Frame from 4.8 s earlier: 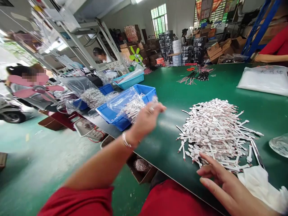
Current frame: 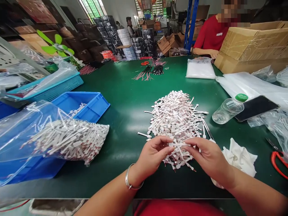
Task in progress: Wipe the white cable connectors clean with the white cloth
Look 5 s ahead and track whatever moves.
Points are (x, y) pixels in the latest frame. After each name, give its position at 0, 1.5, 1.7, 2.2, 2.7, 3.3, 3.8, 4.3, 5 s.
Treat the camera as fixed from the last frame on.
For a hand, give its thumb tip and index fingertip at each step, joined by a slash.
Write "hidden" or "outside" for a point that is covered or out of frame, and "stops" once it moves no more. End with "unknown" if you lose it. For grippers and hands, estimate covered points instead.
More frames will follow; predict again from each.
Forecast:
white cable connector: (179, 144) (176, 144) (175, 144) (174, 147) (153, 153) hidden hidden hidden hidden
white cable connector: hidden hidden hidden hidden hidden (180, 144) (177, 146) (173, 148) hidden
left hand: (175, 148)/(173, 143) (172, 148)/(171, 145) (172, 147)/(171, 145) (169, 140)/(169, 144) (159, 130)/(157, 144) (174, 150)/(169, 134) (173, 149)/(173, 146) (167, 137)/(163, 146) (164, 135)/(161, 139)
right hand: (187, 147)/(184, 143) (192, 143)/(182, 141) (189, 144)/(182, 141) (180, 153)/(185, 164) (185, 137)/(188, 135) (189, 144)/(187, 144) (187, 147)/(184, 147) (182, 154)/(182, 160) (178, 151)/(170, 147)

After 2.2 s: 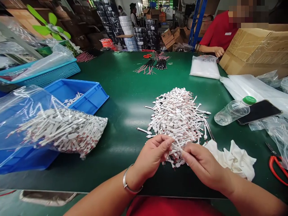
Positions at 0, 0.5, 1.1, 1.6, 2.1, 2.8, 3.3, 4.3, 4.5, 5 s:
white cable connector: (177, 146) (155, 151) hidden hidden hidden hidden hidden hidden hidden hidden
white cable connector: hidden hidden (184, 144) (180, 145) (176, 147) hidden hidden hidden hidden hidden
bunch of white cable connectors: hidden hidden hidden hidden hidden (155, 151) (153, 154) (160, 146) (159, 147) (161, 153)
white cable connector: hidden hidden hidden hidden hidden hidden hidden (180, 143) (181, 145) (173, 150)
left hand: (174, 139)/(172, 143) (163, 128)/(160, 142) (177, 150)/(172, 132) (176, 148)/(175, 145) (171, 136)/(165, 144) (168, 133)/(163, 137) (164, 131)/(161, 136) (174, 145)/(174, 142) (174, 143)/(174, 148) (171, 134)/(167, 144)
right hand: (183, 153)/(187, 164) (188, 136)/(190, 134) (194, 145)/(191, 144) (190, 147)/(188, 147) (185, 154)/(184, 160) (180, 150)/(172, 145) (178, 148)/(175, 151) (190, 146)/(188, 137) (190, 146)/(188, 150) (180, 160)/(178, 162)

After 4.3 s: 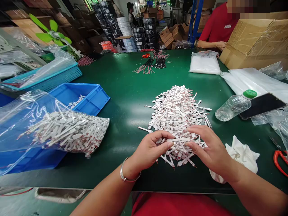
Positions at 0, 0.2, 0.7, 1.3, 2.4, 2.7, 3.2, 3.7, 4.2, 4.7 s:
bunch of white cable connectors: (160, 143) (159, 145) (161, 150) (154, 142) (159, 143) (159, 143) (158, 144) (156, 143) (163, 145) (162, 144)
white cable connector: (179, 140) (180, 141) (172, 146) (162, 131) hidden hidden hidden hidden hidden hidden
left hand: (173, 142)/(174, 139) (173, 140)/(174, 145) (169, 131)/(167, 141) (155, 124)/(157, 126) (174, 147)/(173, 141) (174, 146)/(173, 142) (171, 140)/(169, 146) (161, 130)/(160, 127) (176, 151)/(178, 135) (174, 143)/(171, 149)
right hand: (189, 142)/(187, 134) (189, 143)/(187, 146) (180, 156)/(178, 158) (182, 147)/(179, 145) (189, 146)/(186, 143) (188, 147)/(185, 144) (185, 151)/(182, 154) (180, 151)/(187, 153) (184, 147)/(191, 153) (188, 148)/(184, 148)

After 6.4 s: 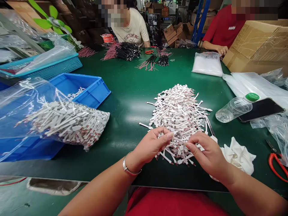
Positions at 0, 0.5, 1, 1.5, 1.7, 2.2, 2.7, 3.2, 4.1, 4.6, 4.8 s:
bunch of white cable connectors: (160, 138) (152, 136) (148, 134) (160, 138) (161, 138) (160, 139) (161, 141) (162, 137) (161, 135) (162, 140) (163, 140)
white cable connector: hidden hidden (169, 144) (180, 140) (179, 140) (179, 141) hidden hidden hidden hidden hidden
left hand: (174, 133)/(168, 141) (155, 118)/(154, 124) (159, 119)/(155, 123) (176, 143)/(177, 136) (176, 141)/(176, 137) (175, 134)/(171, 144) (168, 125)/(166, 133) (177, 136)/(171, 134) (176, 136)/(170, 136) (176, 142)/(176, 137) (177, 143)/(177, 137)
right hand: (188, 144)/(189, 148) (174, 147)/(173, 147) (177, 145)/(176, 149) (189, 140)/(192, 146) (188, 145)/(188, 138) (188, 142)/(187, 150) (186, 143)/(187, 146) (186, 142)/(185, 145) (193, 140)/(195, 140) (191, 143)/(192, 134) (192, 142)/(189, 139)

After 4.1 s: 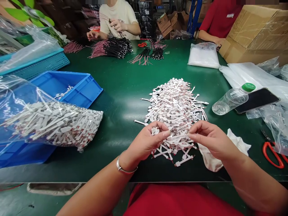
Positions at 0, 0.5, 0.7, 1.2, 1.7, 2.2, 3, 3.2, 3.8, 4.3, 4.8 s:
bunch of white cable connectors: (155, 132) (157, 136) (158, 136) (157, 134) (152, 135) (150, 135) (161, 138) (159, 137) (156, 134) (156, 133) (153, 137)
white cable connector: (179, 134) (178, 133) (178, 134) (176, 138) (169, 136) hidden hidden hidden hidden hidden hidden
white cable connector: hidden hidden hidden hidden hidden hidden (178, 135) (178, 134) (176, 134) (174, 140) hidden
left hand: (171, 132)/(166, 132) (172, 137)/(171, 133) (173, 139)/(172, 133) (171, 131)/(165, 139) (162, 125)/(157, 130) (162, 122)/(156, 126) (172, 137)/(172, 135) (172, 135)/(170, 138) (171, 130)/(165, 140) (171, 131)/(168, 134) (165, 124)/(161, 128)
right hand: (189, 134)/(190, 134) (187, 138)/(187, 128) (187, 136)/(185, 134) (185, 138)/(186, 145) (179, 145)/(176, 142) (181, 141)/(180, 143) (187, 134)/(186, 133) (186, 134)/(185, 133) (187, 137)/(184, 134) (178, 147)/(176, 145) (182, 139)/(184, 143)

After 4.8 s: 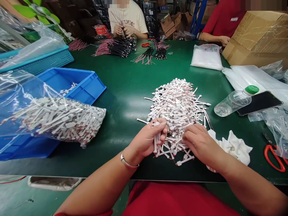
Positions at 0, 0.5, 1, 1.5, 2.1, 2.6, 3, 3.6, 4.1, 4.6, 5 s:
bunch of white cable connectors: (157, 136) (157, 130) (164, 137) (163, 137) (162, 135) (162, 136) (160, 134) (157, 137) (157, 134) (160, 132) (161, 134)
left hand: (169, 123)/(164, 127) (170, 124)/(166, 127) (177, 141)/(175, 138) (175, 138)/(174, 137) (174, 135)/(173, 133) (174, 137)/(174, 132) (175, 131)/(171, 140) (166, 124)/(163, 130) (171, 128)/(164, 129) (176, 136)/(173, 131) (176, 138)/(175, 136)
right hand: (184, 138)/(185, 143) (187, 139)/(186, 145) (190, 135)/(188, 137) (188, 135)/(187, 133) (189, 135)/(188, 132) (189, 135)/(188, 133) (191, 136)/(190, 142) (184, 142)/(187, 140) (186, 139)/(188, 142) (193, 137)/(191, 137) (191, 138)/(189, 136)

